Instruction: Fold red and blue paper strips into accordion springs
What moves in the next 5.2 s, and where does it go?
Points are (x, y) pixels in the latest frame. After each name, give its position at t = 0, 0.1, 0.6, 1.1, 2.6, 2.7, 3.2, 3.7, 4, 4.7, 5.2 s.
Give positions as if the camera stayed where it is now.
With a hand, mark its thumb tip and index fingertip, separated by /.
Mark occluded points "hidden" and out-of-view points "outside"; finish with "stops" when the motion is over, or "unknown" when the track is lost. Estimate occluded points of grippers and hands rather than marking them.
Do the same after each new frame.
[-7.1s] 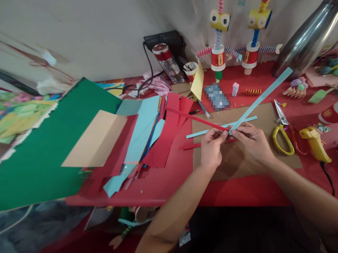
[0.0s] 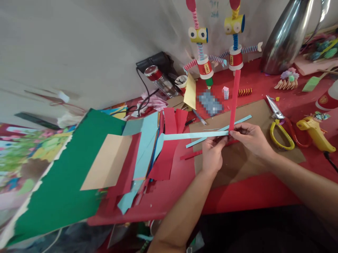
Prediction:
interfolded red and blue paper strips: (230, 133) (231, 133) (229, 134) (229, 134) (216, 131) stops
left hand: (230, 135)/(228, 131) (229, 134)/(227, 133) (229, 135)/(224, 136) (228, 134)/(223, 135) (217, 130)/(216, 131) (216, 130)/(215, 131) (216, 130)/(214, 131) stops
right hand: (229, 132)/(229, 133) (229, 132)/(230, 133) (227, 135)/(230, 135) (227, 134)/(225, 136) (229, 117)/(220, 114) (228, 116)/(220, 113) (227, 114)/(220, 112) (230, 113)/(223, 109) (229, 116)/(222, 112) (224, 115)/(218, 113) (223, 110)/(221, 111)

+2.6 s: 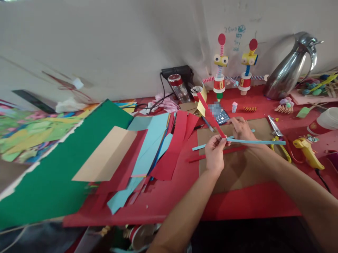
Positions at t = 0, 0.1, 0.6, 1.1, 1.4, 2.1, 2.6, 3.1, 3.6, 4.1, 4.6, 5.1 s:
interfolded red and blue paper strips: (226, 138) (225, 138) (225, 138) (224, 138) (224, 138) (225, 139) (224, 138) (223, 138) (223, 137) (232, 141) (236, 141) (235, 142)
left hand: (227, 137)/(225, 138) (226, 137)/(225, 138) (227, 137)/(224, 138) (226, 137)/(223, 138) (225, 138)/(223, 139) (226, 137)/(223, 139) (225, 137)/(222, 139) (224, 136)/(222, 138) (225, 136)/(222, 139) (234, 141)/(230, 141) (238, 142)/(234, 142) (237, 141)/(233, 140)
right hand: (236, 129)/(227, 125) (234, 128)/(227, 124) (233, 125)/(227, 123) (236, 125)/(230, 121) (234, 128)/(228, 123) (230, 126)/(225, 124) (231, 121)/(229, 123) (227, 125)/(217, 116) (231, 137)/(224, 130) (233, 142)/(231, 141) (238, 142)/(238, 148) (236, 142)/(234, 142)

